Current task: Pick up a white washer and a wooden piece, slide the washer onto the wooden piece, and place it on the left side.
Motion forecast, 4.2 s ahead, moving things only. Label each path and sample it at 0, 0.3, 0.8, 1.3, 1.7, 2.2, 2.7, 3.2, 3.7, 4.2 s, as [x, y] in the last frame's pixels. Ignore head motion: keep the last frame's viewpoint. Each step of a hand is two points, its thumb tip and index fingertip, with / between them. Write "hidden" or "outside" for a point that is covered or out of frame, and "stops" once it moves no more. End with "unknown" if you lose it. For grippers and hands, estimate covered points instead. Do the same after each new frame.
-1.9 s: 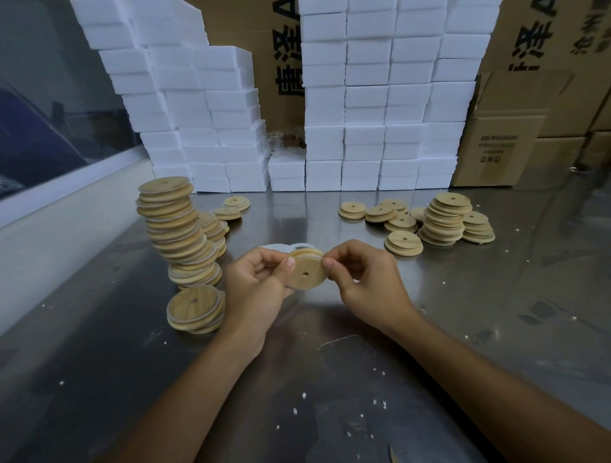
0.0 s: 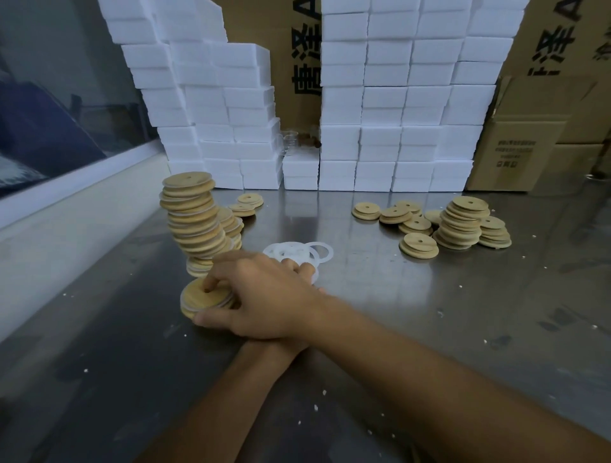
round wooden lid: [419, 245] [419, 245] [406, 245] [390, 248] [381, 265] [347, 271] [332, 281] [329, 272] [329, 274] [334, 278]
white ring washer: hidden hidden [307, 278] [320, 290] [327, 283] [339, 285] [330, 279] [328, 272] [327, 276] [332, 277]
right hand: [196, 313]/[208, 288] [317, 238]/[319, 243] [387, 253]/[402, 245] [384, 251]/[395, 244] [363, 273]/[383, 252] [354, 248]/[342, 248] [332, 257]/[327, 259] [336, 253]/[338, 257] [340, 260]/[342, 264] [345, 267]/[345, 266]

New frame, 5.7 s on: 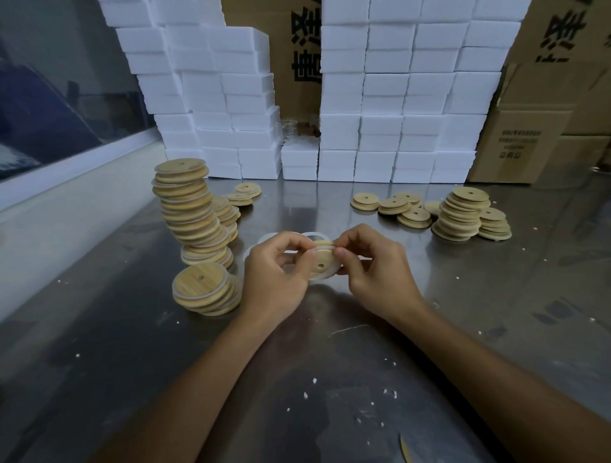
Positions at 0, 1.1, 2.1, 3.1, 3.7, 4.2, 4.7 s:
left hand: [312, 252]/[315, 248] [319, 255]/[321, 248] [316, 253]/[315, 245] [309, 252]/[309, 250] [311, 247]/[305, 263] [317, 258]/[303, 271] [303, 250]/[300, 266]
right hand: [338, 251]/[336, 251] [336, 248]/[336, 249] [342, 244]/[342, 247] [344, 243]/[342, 249] [350, 238]/[348, 241] [346, 243]/[345, 247] [337, 249]/[341, 237]

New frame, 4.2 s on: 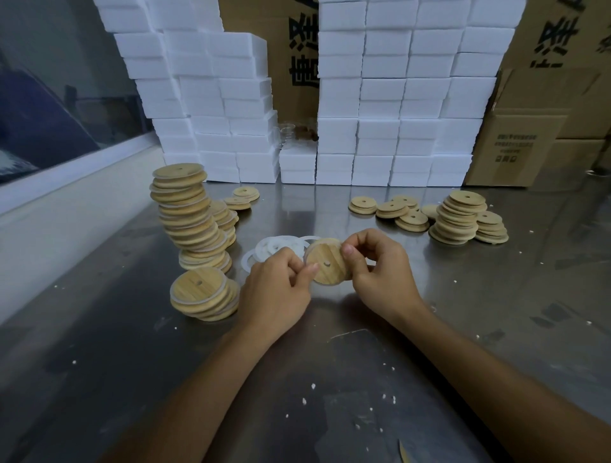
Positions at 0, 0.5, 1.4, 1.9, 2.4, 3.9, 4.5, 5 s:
round wooden lid: [327, 262] [321, 258] [328, 238] [192, 278] [202, 280] stops
white ring washer: [327, 262] [321, 260] [326, 240] [191, 280] [202, 281] stops
round wooden lid: [363, 204] [363, 204] [363, 204] [363, 204] [363, 204] [350, 217] [349, 253] [320, 255]
left hand: [315, 262]/[302, 276] [302, 255]/[299, 270] [287, 250]/[294, 271] unknown
right hand: [344, 247]/[343, 251] [335, 253]/[339, 241] [332, 244]/[341, 235] [188, 288]/[206, 271] [283, 242]/[288, 244] [339, 217]/[356, 206] [350, 235]/[365, 229] [338, 246]/[329, 252]

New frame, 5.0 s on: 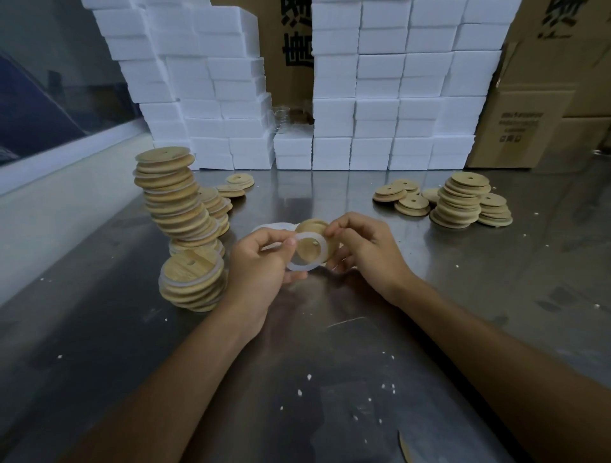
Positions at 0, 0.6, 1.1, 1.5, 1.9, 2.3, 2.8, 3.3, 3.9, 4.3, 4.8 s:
round wooden lid: [315, 241] [306, 250] [304, 248] [305, 250] [306, 251] [302, 250] [296, 246] [297, 252] [302, 248] [302, 247] [310, 252]
left hand: [293, 237]/[299, 240] [298, 235]/[306, 237] [294, 234]/[293, 234] [293, 235]/[296, 239] [293, 241]/[292, 246] [292, 243]/[288, 246] [300, 244]/[302, 242] [293, 244]/[298, 241] [292, 243]/[295, 235] [286, 243]/[285, 237] [308, 247]/[302, 241]
right hand: [335, 232]/[325, 238] [313, 235]/[321, 241] [313, 236]/[319, 238] [316, 232]/[325, 237] [320, 238]/[326, 242] [315, 241]/[318, 242] [309, 248]/[309, 246] [312, 249]/[311, 248] [319, 243]/[319, 245] [318, 235]/[318, 240] [318, 231]/[316, 234]

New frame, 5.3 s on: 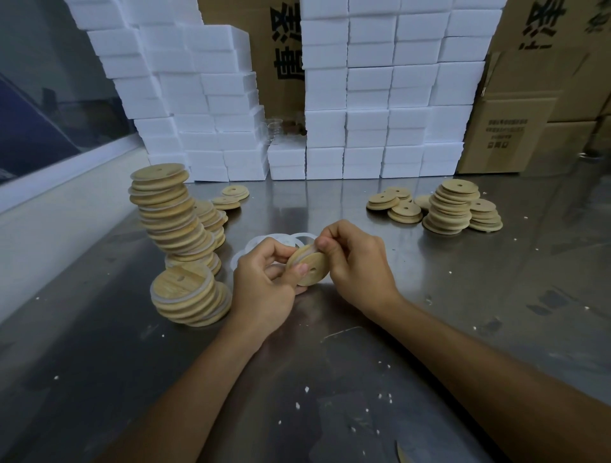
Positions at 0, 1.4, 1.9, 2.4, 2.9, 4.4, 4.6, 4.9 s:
round wooden lid: [308, 265] [295, 261] [296, 261] [304, 258] [297, 255] [264, 207] [196, 260] [185, 270]
white ring washer: [307, 264] [295, 261] [296, 261] [303, 258] [296, 255] [264, 212] [196, 263] [185, 274]
right hand: [323, 238]/[323, 247] [306, 242]/[317, 250] [315, 239]/[320, 250] [320, 236]/[322, 244] [317, 238]/[320, 247] [290, 208]/[297, 227] [226, 241]/[249, 266] [210, 247]/[225, 271]

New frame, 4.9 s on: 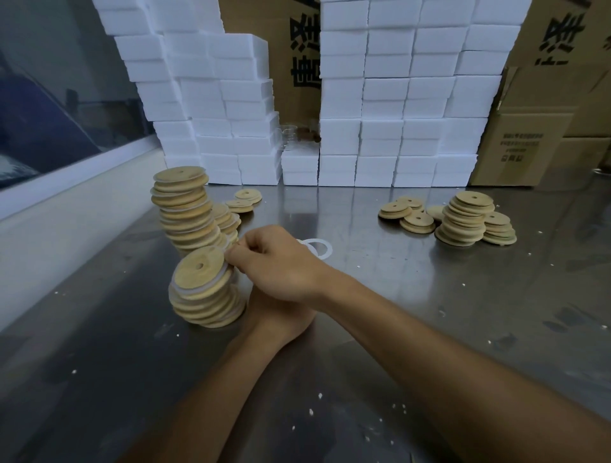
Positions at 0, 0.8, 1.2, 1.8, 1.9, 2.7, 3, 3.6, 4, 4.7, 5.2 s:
round wooden lid: [394, 210] [394, 210] [388, 213] [374, 235] [372, 241] [366, 256] [364, 245] [330, 276] [331, 270] [326, 266] [325, 265]
white ring washer: hidden hidden hidden hidden hidden hidden [306, 280] [324, 272] [318, 261] [321, 266] [320, 269]
right hand: [229, 250]/[242, 274] [366, 226]/[375, 205] [375, 218]/[388, 203] [361, 237]/[386, 229] [353, 243]/[383, 231] [353, 249]/[358, 233] [356, 237]/[360, 238] [331, 244]/[329, 259] [330, 246]/[327, 251] [336, 250]/[335, 254] [337, 258]/[341, 264]

